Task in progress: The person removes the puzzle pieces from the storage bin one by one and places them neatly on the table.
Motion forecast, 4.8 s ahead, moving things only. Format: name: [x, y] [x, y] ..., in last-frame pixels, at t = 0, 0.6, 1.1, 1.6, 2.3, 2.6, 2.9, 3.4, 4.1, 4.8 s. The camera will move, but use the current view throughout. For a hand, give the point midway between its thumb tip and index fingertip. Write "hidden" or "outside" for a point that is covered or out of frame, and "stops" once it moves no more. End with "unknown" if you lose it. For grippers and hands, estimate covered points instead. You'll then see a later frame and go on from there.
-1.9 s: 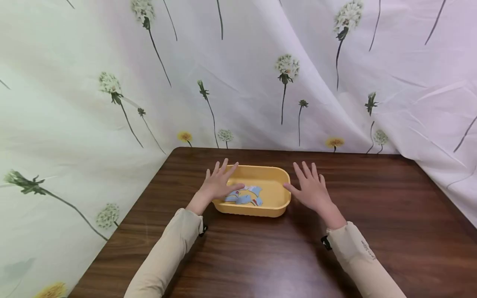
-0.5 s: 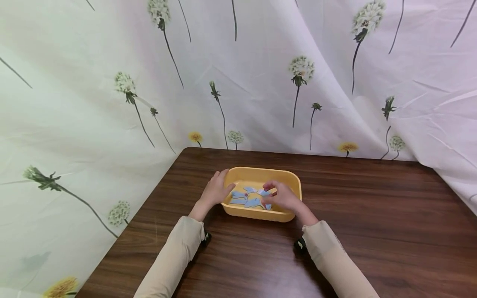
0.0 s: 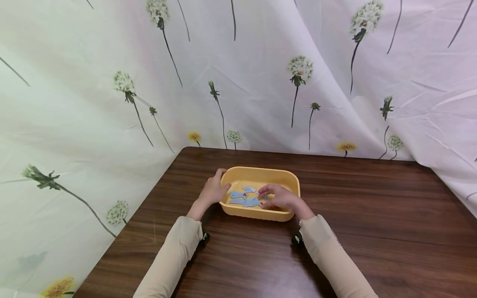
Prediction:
light blue puzzle piece with red stripe: [265, 204] [265, 203] [265, 202] [266, 199] [264, 194] [264, 194] [264, 191] [286, 180] [309, 193] [305, 203]
right hand: [250, 199] [254, 204] [254, 201] [254, 196] [254, 188] [254, 186] [255, 184] [279, 176] [300, 190] [296, 198]

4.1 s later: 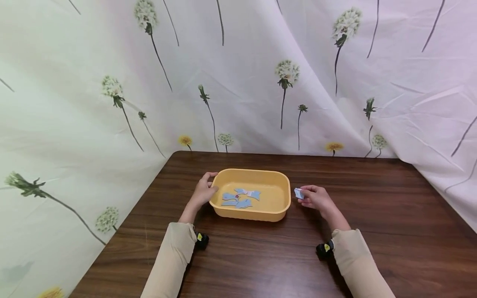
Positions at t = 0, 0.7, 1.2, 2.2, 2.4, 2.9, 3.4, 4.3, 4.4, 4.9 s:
light blue puzzle piece with red stripe: [299, 193] [296, 203] stops
right hand: [290, 190] [287, 198] [287, 197] [253, 184] [239, 189] [237, 199] [237, 202] [235, 202] [235, 201] [235, 196]

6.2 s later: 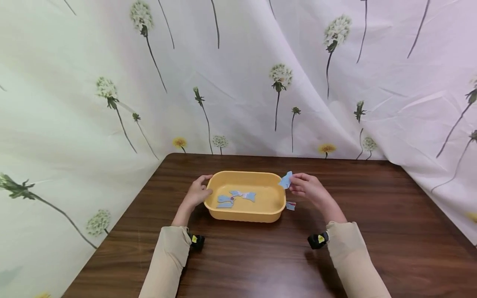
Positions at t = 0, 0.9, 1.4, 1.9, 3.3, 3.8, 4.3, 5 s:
wide jagged light blue puzzle piece: [286, 180] [303, 194] [305, 198] [305, 200] stops
right hand: [280, 178] [297, 193] [298, 199] [299, 200] [249, 181] [231, 192] [217, 199] [215, 201]

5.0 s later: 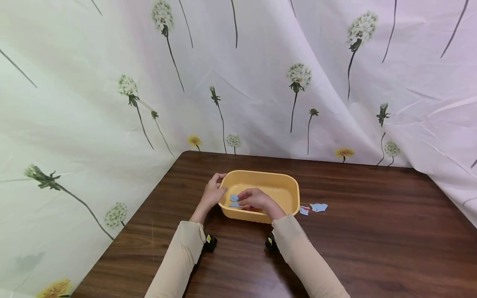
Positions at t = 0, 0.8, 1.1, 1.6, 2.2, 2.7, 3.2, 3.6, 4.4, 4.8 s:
narrow light blue puzzle piece: [235, 204] [234, 207] [235, 205] [235, 200] [239, 190] [262, 180] [296, 180] [318, 186] [335, 204] [336, 206]
right hand: [228, 200] [227, 204] [227, 203] [227, 201] [231, 189] [255, 180] [287, 180] [309, 186] [325, 204] [326, 205]

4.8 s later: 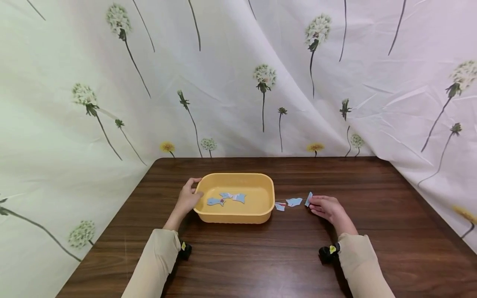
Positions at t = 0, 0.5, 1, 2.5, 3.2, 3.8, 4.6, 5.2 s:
light blue puzzle piece with white edge: [239, 198] [239, 198] [239, 198] [239, 198] [239, 200] [236, 204] [240, 195] [273, 184]
right hand: [300, 199] [301, 198] [286, 187] [228, 192] [230, 197] [226, 199] [231, 191] [267, 180]

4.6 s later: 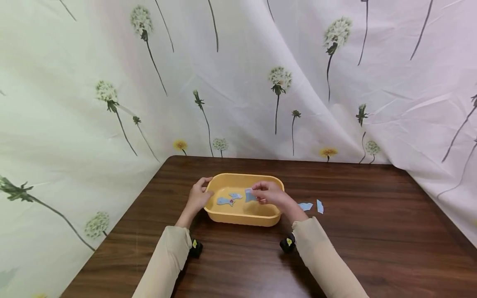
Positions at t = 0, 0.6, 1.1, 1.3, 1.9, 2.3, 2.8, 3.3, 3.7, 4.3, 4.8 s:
light blue puzzle piece with white edge: [250, 195] [285, 186] [322, 195] [331, 202] [335, 207] stops
right hand: [242, 191] [278, 182] [313, 190] [321, 198] [325, 203] [326, 200] [314, 187] [284, 177] [256, 180] [233, 188] [227, 187]

